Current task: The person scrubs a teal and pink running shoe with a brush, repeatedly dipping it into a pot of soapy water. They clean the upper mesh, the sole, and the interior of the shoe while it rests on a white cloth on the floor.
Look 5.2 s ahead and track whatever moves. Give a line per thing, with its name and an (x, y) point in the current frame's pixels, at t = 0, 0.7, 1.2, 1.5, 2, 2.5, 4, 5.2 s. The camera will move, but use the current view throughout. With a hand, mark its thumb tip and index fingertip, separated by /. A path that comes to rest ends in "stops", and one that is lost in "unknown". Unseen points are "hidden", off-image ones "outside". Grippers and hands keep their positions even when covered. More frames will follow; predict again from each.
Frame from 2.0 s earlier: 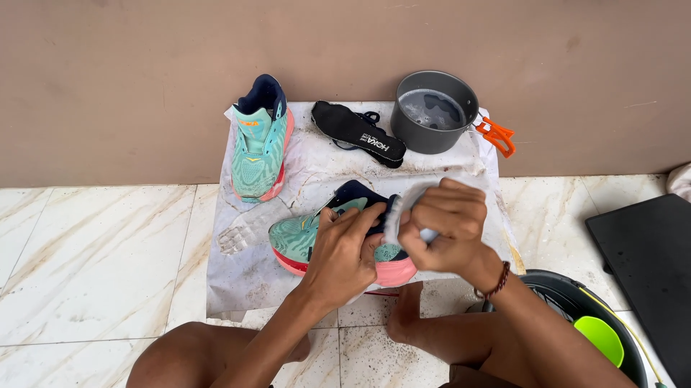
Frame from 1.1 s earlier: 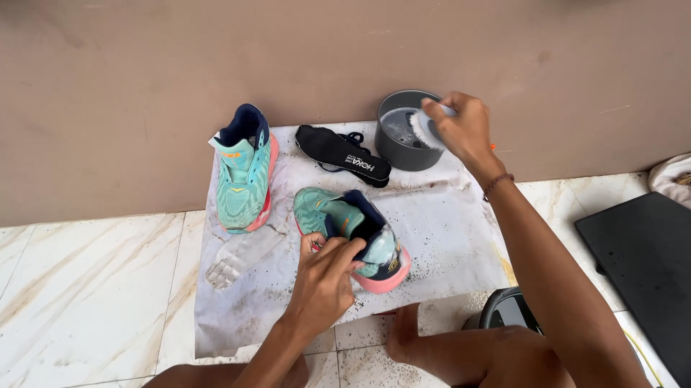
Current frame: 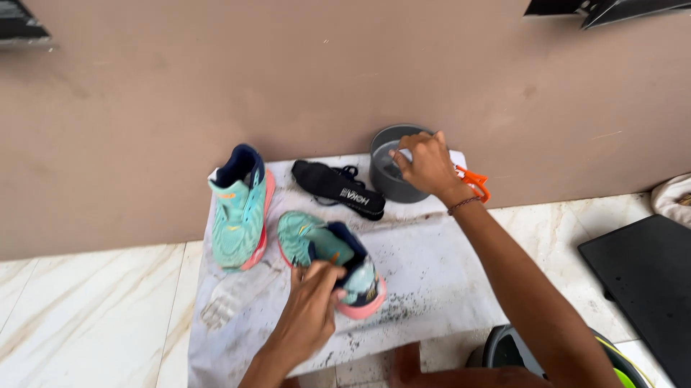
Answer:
teal and pink running shoe: (333, 259) (312, 269) (325, 276) (325, 278) (323, 278) (315, 271) (319, 270) (333, 279)
grey scrub brush with white bristles: (403, 160) (352, 278) (372, 263) (371, 267) (367, 271) (348, 304) (351, 300) (372, 279)
left hand: (332, 293)/(345, 283) (338, 289)/(355, 274) (342, 286)/(353, 271) (337, 289)/(351, 274) (338, 293)/(347, 276) (340, 293)/(348, 279) (334, 292)/(338, 277) (330, 295)/(335, 283)
right hand: (393, 153)/(401, 154) (347, 282)/(356, 301) (372, 254)/(380, 274) (375, 255)/(384, 276) (367, 266)/(379, 287) (338, 317)/(361, 340) (344, 323)/(366, 349) (365, 270)/(381, 290)

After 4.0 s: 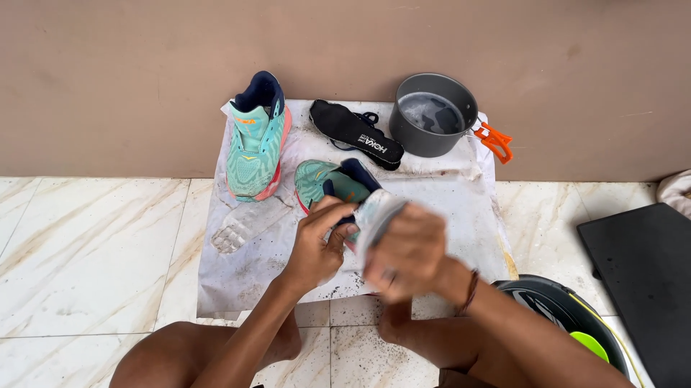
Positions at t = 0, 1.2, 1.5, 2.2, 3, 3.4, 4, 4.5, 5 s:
teal and pink running shoe: (341, 199) (354, 210) (355, 211) (342, 207) (341, 210) (338, 209) (345, 214) stops
grey scrub brush with white bristles: (377, 226) (399, 210) (399, 200) (390, 229) (403, 225) (397, 234) (421, 210) (415, 218) (402, 235)
left hand: (354, 223)/(360, 208) (349, 225)/(356, 214) (344, 223)/(348, 211) (342, 218)/(346, 207) (336, 216)/(340, 208) (337, 219)/(337, 212) (340, 217)/(342, 205) stops
right hand: (369, 246)/(385, 275) (394, 201)/(406, 223) (396, 182)/(420, 209) (376, 256)/(389, 280) (392, 238)/(407, 263) (400, 251)/(398, 272) (418, 206)/(429, 228) (411, 228)/(423, 252) (395, 242)/(407, 265)

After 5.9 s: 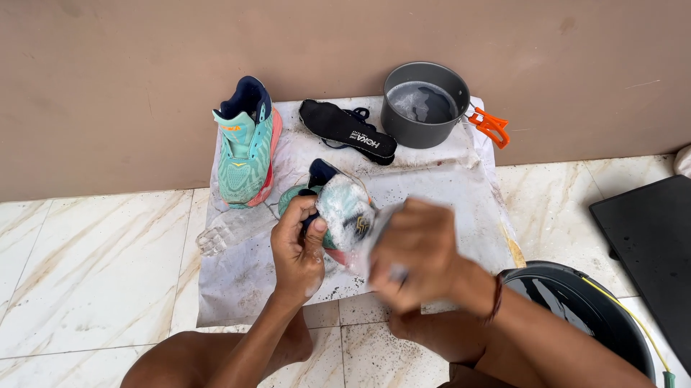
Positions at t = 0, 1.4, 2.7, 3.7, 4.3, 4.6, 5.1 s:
teal and pink running shoe: (333, 211) (340, 213) (318, 241) (328, 249) (322, 259) (322, 264) (328, 252)
grey scrub brush with white bristles: (383, 239) (382, 246) (402, 202) (372, 215) (373, 220) (352, 266) (333, 279)
left hand: (320, 214)/(329, 209) (332, 213)/(339, 205) (341, 206)/(337, 201) (328, 184)/(334, 183) (342, 190)/(333, 206) (339, 187)/(339, 209) (332, 175)/(336, 200)
right hand: (369, 256)/(384, 281) (362, 274)/(384, 300) (380, 218)/(404, 240) (360, 215)/(372, 231) (360, 212)/(371, 224) (338, 262)/(350, 274) (311, 278)/(328, 288)

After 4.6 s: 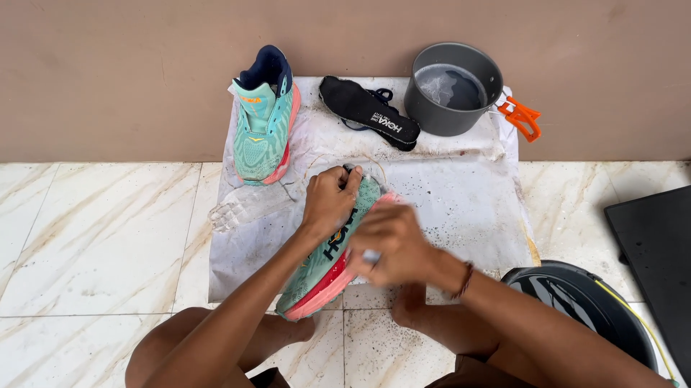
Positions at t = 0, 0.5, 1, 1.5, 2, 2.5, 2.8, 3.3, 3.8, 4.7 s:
teal and pink running shoe: (335, 248) (341, 236) (342, 237) (347, 241) (348, 241) stops
grey scrub brush with white bristles: (369, 252) (350, 264) (355, 275) (353, 289) (358, 285) (360, 267) (386, 202) (379, 224) (375, 230) (372, 274)
left hand: (358, 170)/(356, 193) (351, 157)/(352, 183) (348, 160)/(347, 192) (349, 166)/(356, 188) stops
right hand: (355, 247)/(367, 260) (327, 262)/(344, 273) (348, 273)/(357, 285) (335, 279)/(358, 294) (338, 282)/(352, 296) (347, 263)/(363, 276) (368, 198)/(383, 211) (366, 224)/(382, 236) (354, 237)/(374, 242) (352, 269)/(370, 280)

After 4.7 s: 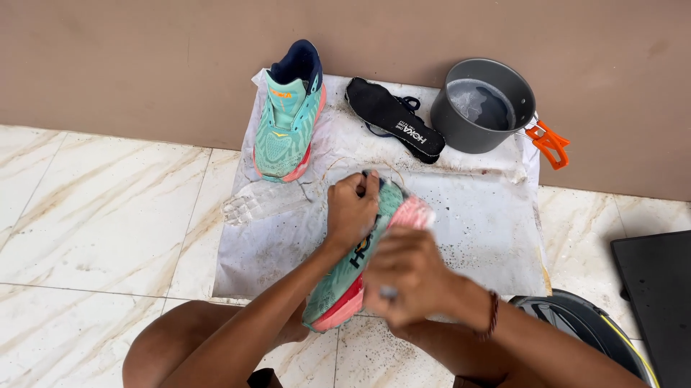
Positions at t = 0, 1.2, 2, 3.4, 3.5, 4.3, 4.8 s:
grey scrub brush with white bristles: (387, 287) (371, 317) (410, 227) (401, 251) (401, 253) (399, 286) (409, 236)
left hand: (372, 173)/(377, 198) (365, 171)/(364, 204) (364, 174)/(373, 198) (362, 172)/(362, 204) (361, 175)/(369, 200) stops
right hand: (367, 279)/(383, 292) (366, 307)/(382, 320) (397, 218)/(413, 236) (366, 309)/(380, 322) (380, 248)/(402, 256) (377, 285)/(396, 298) (382, 234)/(403, 246)

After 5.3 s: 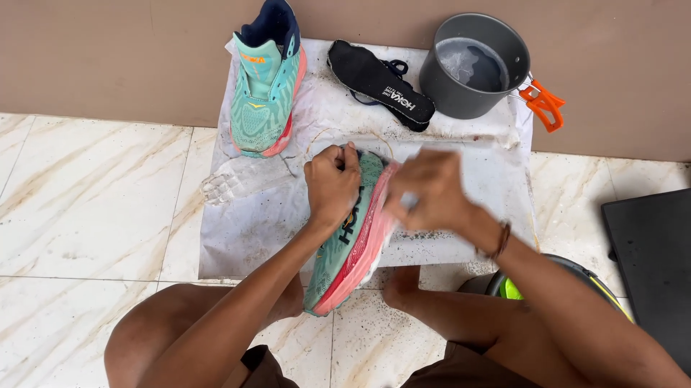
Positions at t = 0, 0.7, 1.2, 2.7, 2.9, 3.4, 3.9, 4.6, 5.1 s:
grey scrub brush with white bristles: (407, 197) (386, 254) (386, 262) (396, 221) (394, 222) (390, 268) (408, 223) (383, 243) (383, 258)
left hand: (348, 145)/(356, 171) (354, 146)/(357, 174) (355, 147)/(358, 177) (352, 149)/(359, 176) (351, 151)/(359, 178) (352, 151)/(361, 179) (348, 150)/(356, 176) (350, 151)/(357, 180) (365, 147)/(369, 166)
right hand: (384, 193)/(403, 206) (368, 263)/(386, 267) (371, 274)/(389, 277) (365, 227)/(387, 235) (371, 226)/(386, 237) (376, 265)/(397, 275) (381, 220)/(403, 229) (370, 247)/(380, 251) (367, 247)/(384, 256)

